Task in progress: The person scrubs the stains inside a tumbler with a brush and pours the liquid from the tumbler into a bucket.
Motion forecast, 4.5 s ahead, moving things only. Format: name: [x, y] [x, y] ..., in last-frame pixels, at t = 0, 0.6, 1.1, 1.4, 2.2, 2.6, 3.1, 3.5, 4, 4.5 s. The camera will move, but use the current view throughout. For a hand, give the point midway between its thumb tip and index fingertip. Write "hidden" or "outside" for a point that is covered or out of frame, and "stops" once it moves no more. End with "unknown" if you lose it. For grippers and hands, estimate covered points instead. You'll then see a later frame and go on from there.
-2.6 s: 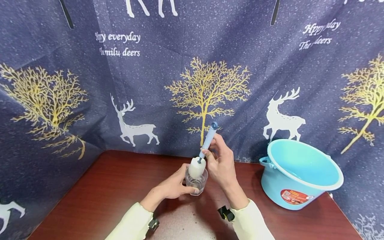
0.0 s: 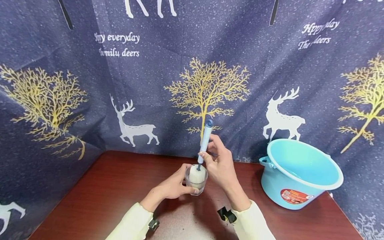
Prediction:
sponge brush with light blue handle: [203, 151] [201, 151] [202, 150] [203, 150] [203, 152] [201, 154] [199, 157] stops
right hand: [199, 145] [200, 145] [201, 144] [201, 143] [201, 145] [199, 148] [197, 150] stops

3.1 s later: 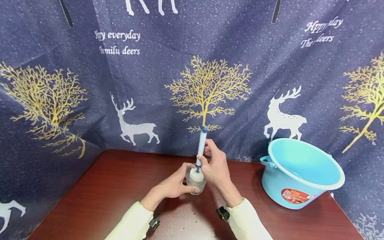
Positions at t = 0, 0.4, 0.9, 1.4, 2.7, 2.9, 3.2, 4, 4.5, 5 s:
sponge brush with light blue handle: [200, 156] [199, 158] [199, 158] [199, 157] [204, 149] [204, 149] [203, 149] [203, 149] [205, 149] [203, 152]
right hand: [198, 150] [197, 152] [198, 154] [197, 152] [202, 145] [202, 145] [202, 145] [200, 142] [201, 144] [202, 146]

